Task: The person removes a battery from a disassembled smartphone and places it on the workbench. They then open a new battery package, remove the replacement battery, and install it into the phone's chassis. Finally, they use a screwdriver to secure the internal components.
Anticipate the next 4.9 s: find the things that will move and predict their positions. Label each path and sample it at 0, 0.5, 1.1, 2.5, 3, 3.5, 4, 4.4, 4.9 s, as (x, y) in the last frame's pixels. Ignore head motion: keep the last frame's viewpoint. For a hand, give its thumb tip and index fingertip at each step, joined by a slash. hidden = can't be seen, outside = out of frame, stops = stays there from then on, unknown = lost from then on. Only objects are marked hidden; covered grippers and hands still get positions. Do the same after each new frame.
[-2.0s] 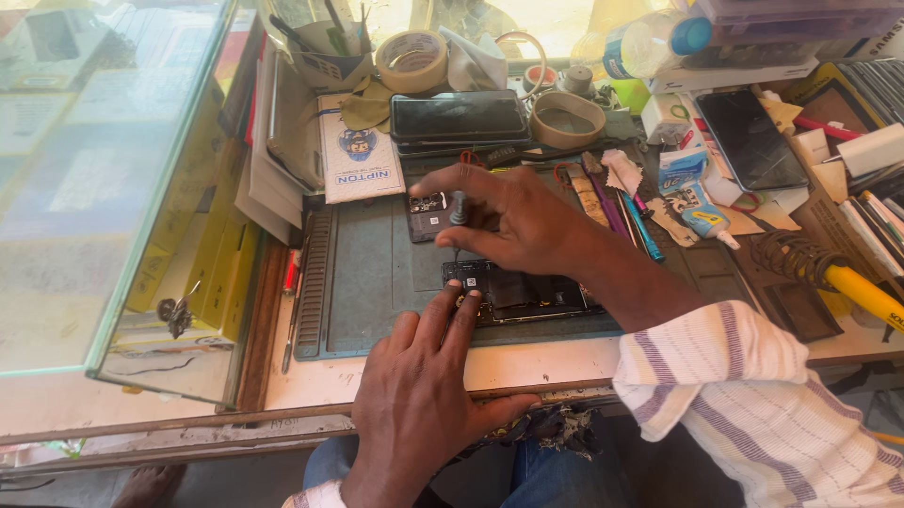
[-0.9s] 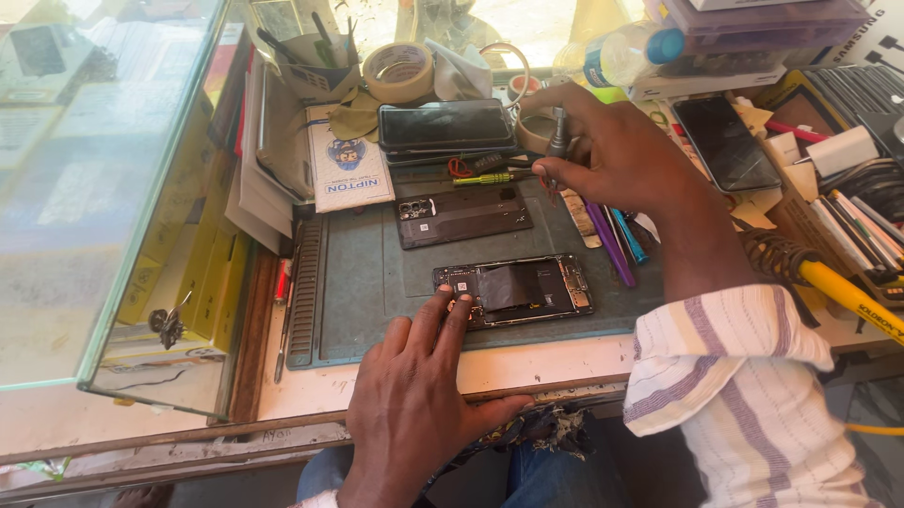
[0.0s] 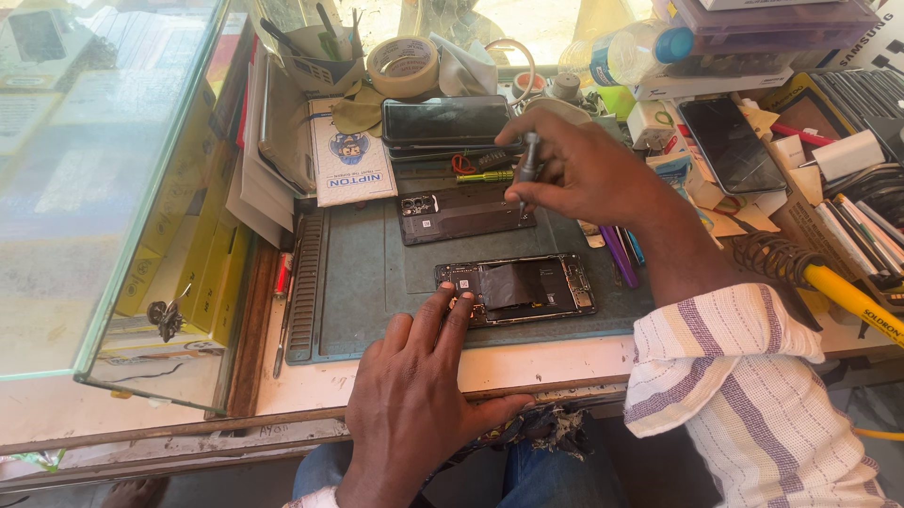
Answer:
grey precision screwdriver: (527, 169) (529, 150) (478, 204) (472, 226) (478, 222) (479, 216) (475, 217) (523, 146) (515, 161)
right hand: (512, 197)/(508, 141) (506, 159)/(521, 103) (465, 223)/(454, 166) (480, 249)/(433, 191) (463, 245)/(431, 191) (463, 243)/(431, 186) (464, 247)/(429, 189) (499, 166)/(497, 92) (492, 182)/(493, 117)

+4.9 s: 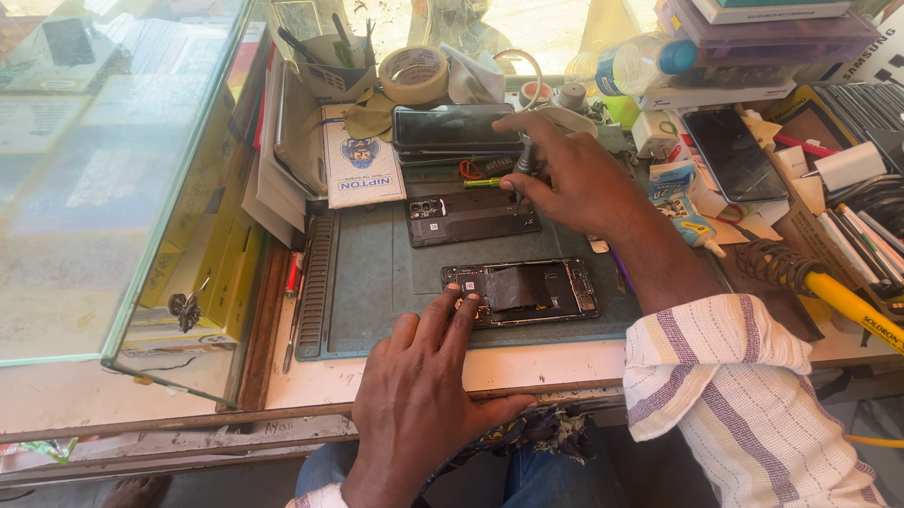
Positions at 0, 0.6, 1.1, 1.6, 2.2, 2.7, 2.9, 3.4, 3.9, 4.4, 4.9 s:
grey precision screwdriver: (524, 167) (486, 196) (475, 209) (474, 208) (471, 228) (477, 222) (480, 220) (481, 219) (476, 223) (497, 182) (538, 157)
right hand: (502, 186)/(503, 123) (467, 215)/(459, 148) (455, 228)/(442, 164) (455, 231)/(442, 170) (471, 247)/(433, 194) (459, 247)/(430, 191) (468, 247)/(449, 200) (463, 249)/(448, 196) (460, 252)/(441, 199) (487, 205)/(472, 136) (521, 170)/(522, 104)

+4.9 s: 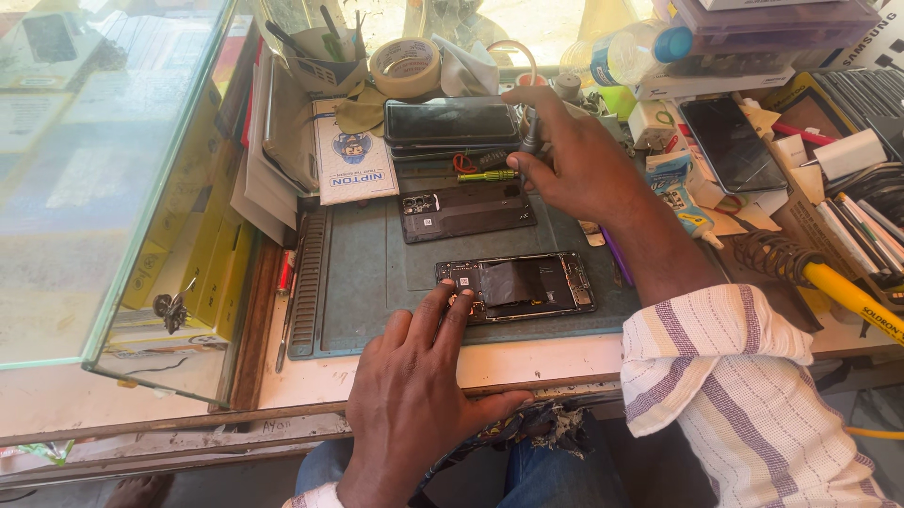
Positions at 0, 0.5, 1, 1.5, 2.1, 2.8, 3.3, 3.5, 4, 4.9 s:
grey precision screwdriver: (528, 148) (530, 149) (480, 205) (465, 234) (464, 246) (483, 247) (484, 243) (480, 254) (477, 250) (524, 161)
right hand: (511, 162)/(510, 94) (511, 166)/(508, 103) (465, 228)/(445, 159) (448, 263)/(423, 195) (457, 282)/(417, 224) (466, 281)/(450, 239) (472, 278)/(449, 236) (466, 287)/(443, 249) (468, 278)/(434, 229) (506, 177)/(503, 114)

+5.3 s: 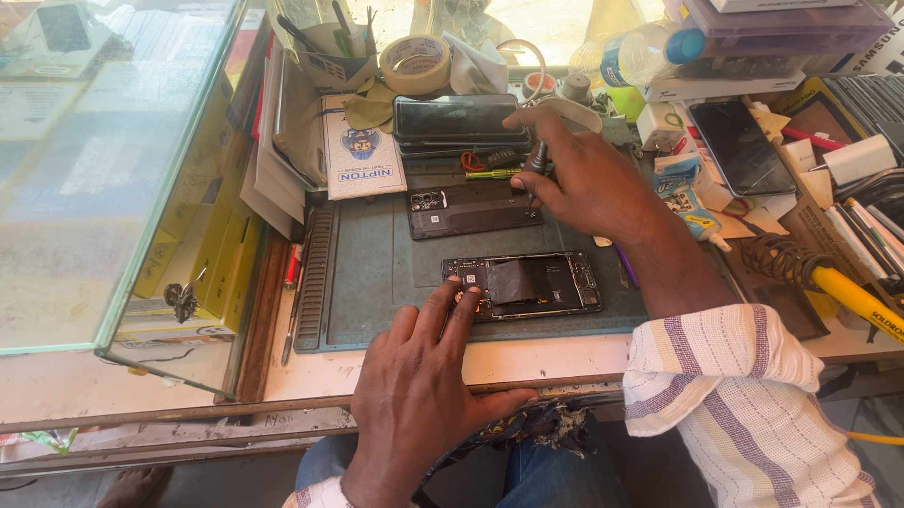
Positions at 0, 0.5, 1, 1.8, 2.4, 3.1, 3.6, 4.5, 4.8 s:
grey precision screwdriver: (537, 165) (517, 182) (485, 243) (483, 245) (482, 258) (512, 267) (492, 269) stops
left hand: (530, 398)/(470, 287) (532, 400)/(463, 286) (530, 404)/(457, 283) (529, 401)/(453, 294) (527, 402)/(457, 297) stops
right hand: (516, 182)/(517, 120) (496, 199)/(487, 133) (466, 267)/(449, 218) (463, 271)/(448, 222) (467, 298)/(454, 246) (502, 298)/(487, 237) (480, 303)/(462, 229) (484, 295)/(466, 230) (477, 296)/(463, 228)

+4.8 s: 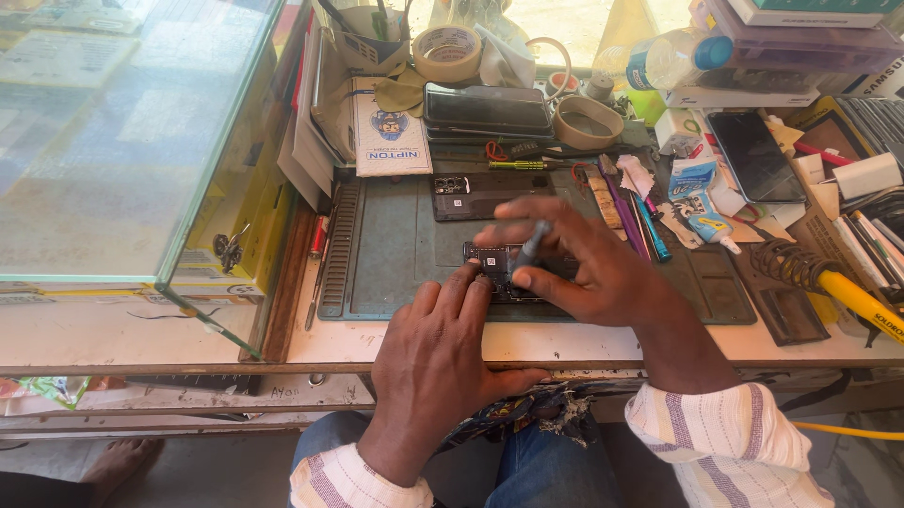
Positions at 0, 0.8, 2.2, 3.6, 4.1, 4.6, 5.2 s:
grey precision screwdriver: (528, 251) (612, 155) (567, 136) (517, 187) (489, 212) stops
left hand: (541, 379)/(480, 282) (549, 386)/(514, 269) (551, 382)/(507, 271) (494, 377)/(453, 284) (494, 412)/(463, 280) (494, 403)/(459, 281) (496, 405)/(467, 281)
right hand: (508, 275)/(500, 208) (591, 157)/(644, 83) (543, 147)/(567, 83) (501, 206)/(504, 131) (480, 234)/(472, 153) (486, 228)/(474, 160) (482, 230)/(470, 168)

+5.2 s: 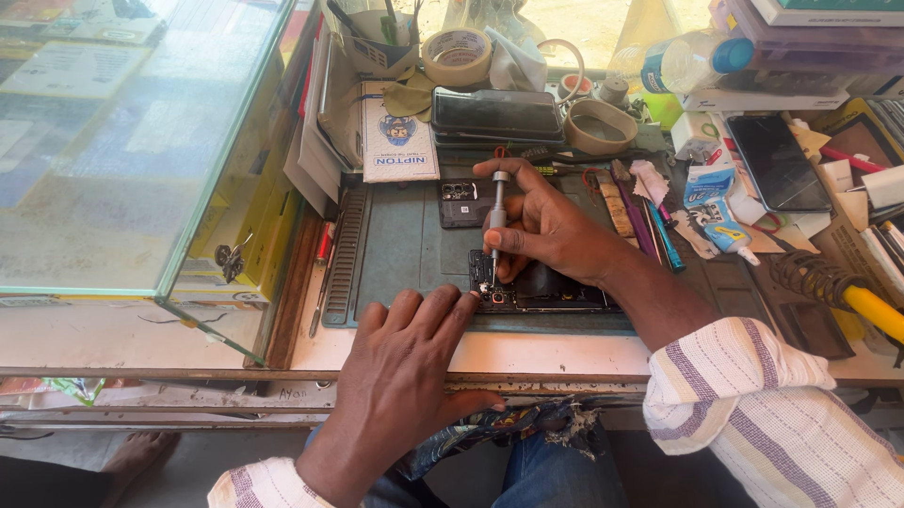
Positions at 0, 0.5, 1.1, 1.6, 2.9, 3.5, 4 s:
grey precision screwdriver: (497, 220) (499, 218) (506, 211) (503, 209) (504, 213) (506, 212) (589, 139)
left hand: (499, 415)/(471, 288) (512, 396)/(470, 288) (480, 286)/(460, 290) (476, 294)/(463, 303) (468, 298)/(455, 298) (473, 299)/(460, 304) (470, 282)/(454, 279)
right hand: (486, 236)/(477, 172) (488, 235)/(477, 168) (498, 227)/(489, 162) (496, 224)/(485, 165) (498, 228)/(486, 163) (500, 225)/(488, 161) (567, 163)/(588, 107)

